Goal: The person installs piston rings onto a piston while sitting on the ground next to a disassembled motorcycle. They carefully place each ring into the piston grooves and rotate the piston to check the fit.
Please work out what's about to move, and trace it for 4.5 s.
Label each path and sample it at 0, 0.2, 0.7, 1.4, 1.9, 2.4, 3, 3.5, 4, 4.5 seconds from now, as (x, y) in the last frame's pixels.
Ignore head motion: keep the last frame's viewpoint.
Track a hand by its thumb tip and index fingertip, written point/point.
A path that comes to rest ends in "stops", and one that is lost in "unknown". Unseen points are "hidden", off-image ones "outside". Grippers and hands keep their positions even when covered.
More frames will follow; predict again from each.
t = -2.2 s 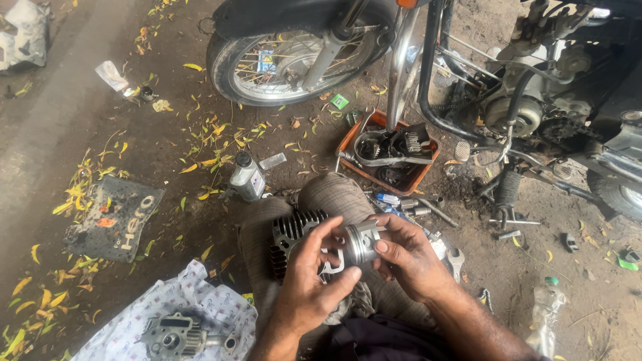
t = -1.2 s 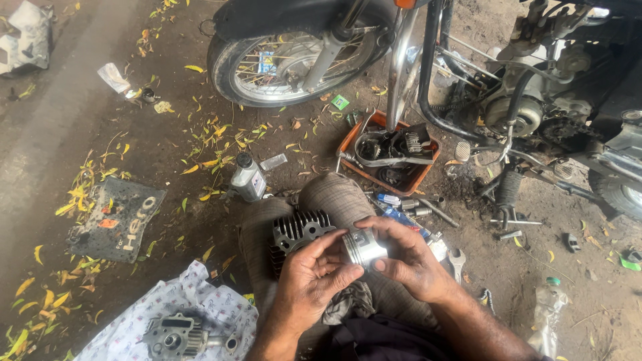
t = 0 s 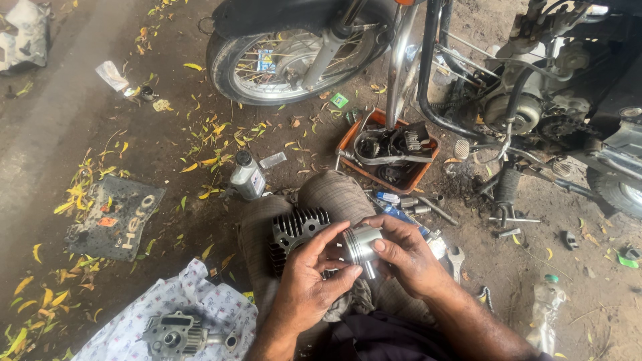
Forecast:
left hand: (361, 271)/(351, 224) (359, 269)/(348, 225) (356, 270)/(344, 224) (361, 272)/(356, 225) (363, 271)/(350, 221) (360, 268)/(348, 219) (357, 268)/(346, 219) (356, 262)/(343, 224) (355, 262)/(353, 232) (350, 258)/(348, 239)
right hand: (379, 243)/(363, 229) (380, 239)/(360, 231) (372, 252)/(359, 222) (384, 238)/(372, 218) (379, 245)/(366, 224) (374, 242)/(359, 226) (376, 230)/(359, 236) (373, 247)/(355, 220) (375, 242)/(357, 231) (377, 241)/(357, 233)

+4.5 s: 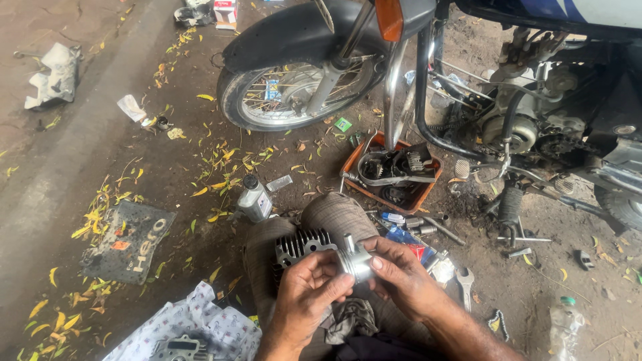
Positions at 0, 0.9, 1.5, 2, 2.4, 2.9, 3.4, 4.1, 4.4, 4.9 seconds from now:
left hand: (349, 277)/(347, 259) (351, 279)/(347, 261) (360, 284)/(344, 249) (359, 285)/(340, 248) (354, 282)/(343, 254) (342, 272)/(342, 264) (333, 271)/(343, 267) (358, 290)/(341, 257) stops
right hand: (374, 260)/(357, 252) (370, 273)/(353, 240) (370, 285)/(355, 234) (364, 286)/(357, 235) (360, 289)/(357, 237) stops

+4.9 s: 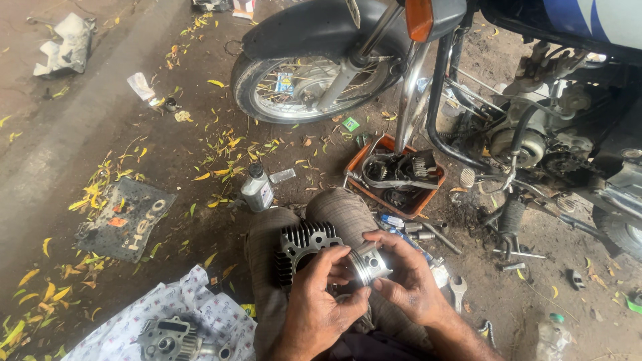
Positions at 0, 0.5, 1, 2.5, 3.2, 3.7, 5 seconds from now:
left hand: (366, 292)/(348, 248) (360, 277)/(354, 259) (346, 262)/(355, 264) (334, 252)/(354, 274) (359, 275)/(352, 231) (358, 274)/(354, 235) (350, 279)/(349, 239)
right hand: (373, 285)/(368, 238) (381, 271)/(368, 244) (381, 267)/(366, 241) (384, 261)/(374, 248) (382, 252)/(367, 251) (381, 252)/(361, 260) (381, 253)/(356, 265)

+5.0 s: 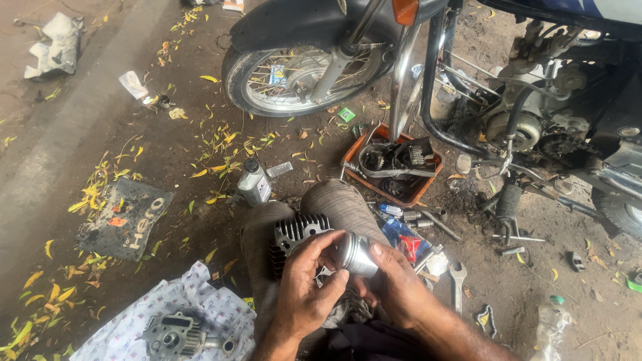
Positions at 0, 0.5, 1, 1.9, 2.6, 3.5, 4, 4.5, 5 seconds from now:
silver piston with rings and pin: (355, 255) (352, 258) (350, 257) (356, 265) (366, 259) (377, 256) (366, 249) (365, 253) (369, 267)
left hand: (345, 273)/(343, 233) (338, 279)/(341, 237) (338, 281)/(341, 238) (344, 291)/(343, 241) (365, 285)/(354, 240) (378, 285)/(354, 233) (357, 271)/(347, 229) (359, 279)/(345, 232) (359, 291)/(336, 234)
right hand: (375, 246)/(351, 259) (362, 268)/(351, 255) (359, 270)/(351, 256) (361, 280)/(358, 248) (390, 275)/(371, 230) (398, 271)/(383, 228) (375, 276)/(374, 241) (374, 281)/(374, 247) (378, 291)/(379, 270)

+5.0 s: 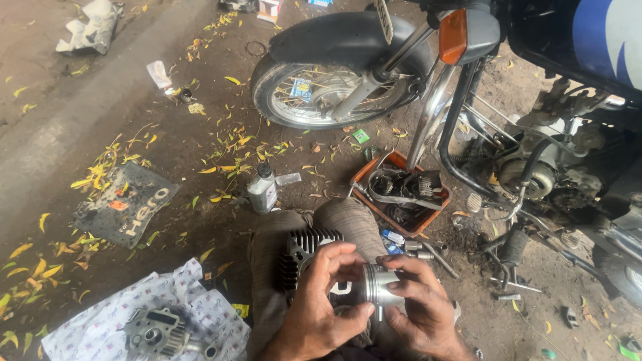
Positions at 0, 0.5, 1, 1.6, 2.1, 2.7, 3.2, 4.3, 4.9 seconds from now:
silver piston with rings and pin: (381, 286) (379, 288) (382, 291) (382, 278) (375, 276) (370, 275) (370, 276) (373, 278) (375, 278)
left hand: (369, 309)/(353, 248) (368, 315)/(352, 254) (369, 316)/(352, 256) (363, 305)/(354, 249) (366, 304)/(372, 254) (364, 298)/(364, 255) (362, 285)/(362, 264) (368, 303)/(368, 255) (364, 300)/(369, 258)
right hand: (386, 312)/(390, 291) (382, 313)/(391, 296) (382, 316)/(396, 302) (388, 308)/(391, 277) (386, 297)/(383, 256) (379, 295)/(376, 258) (378, 294)/(375, 259) (384, 291)/(378, 258) (390, 284)/(378, 258)

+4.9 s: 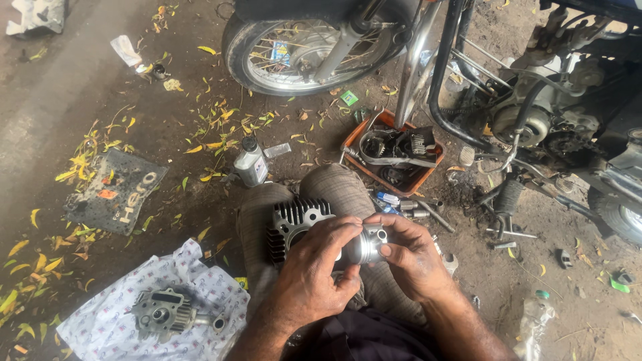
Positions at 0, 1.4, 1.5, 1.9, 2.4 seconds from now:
silver piston with rings and pin: (365, 245) (364, 249) (365, 249) (370, 258) (371, 260)
left hand: (356, 267)/(356, 226) (357, 274)/(337, 217) (356, 278)/(339, 221) (357, 286)/(332, 223) (353, 293)/(330, 227)
right hand: (382, 249)/(369, 224) (378, 266)/(369, 228) (380, 268)/(373, 228) (380, 279)/(377, 244) (381, 286)/(382, 250)

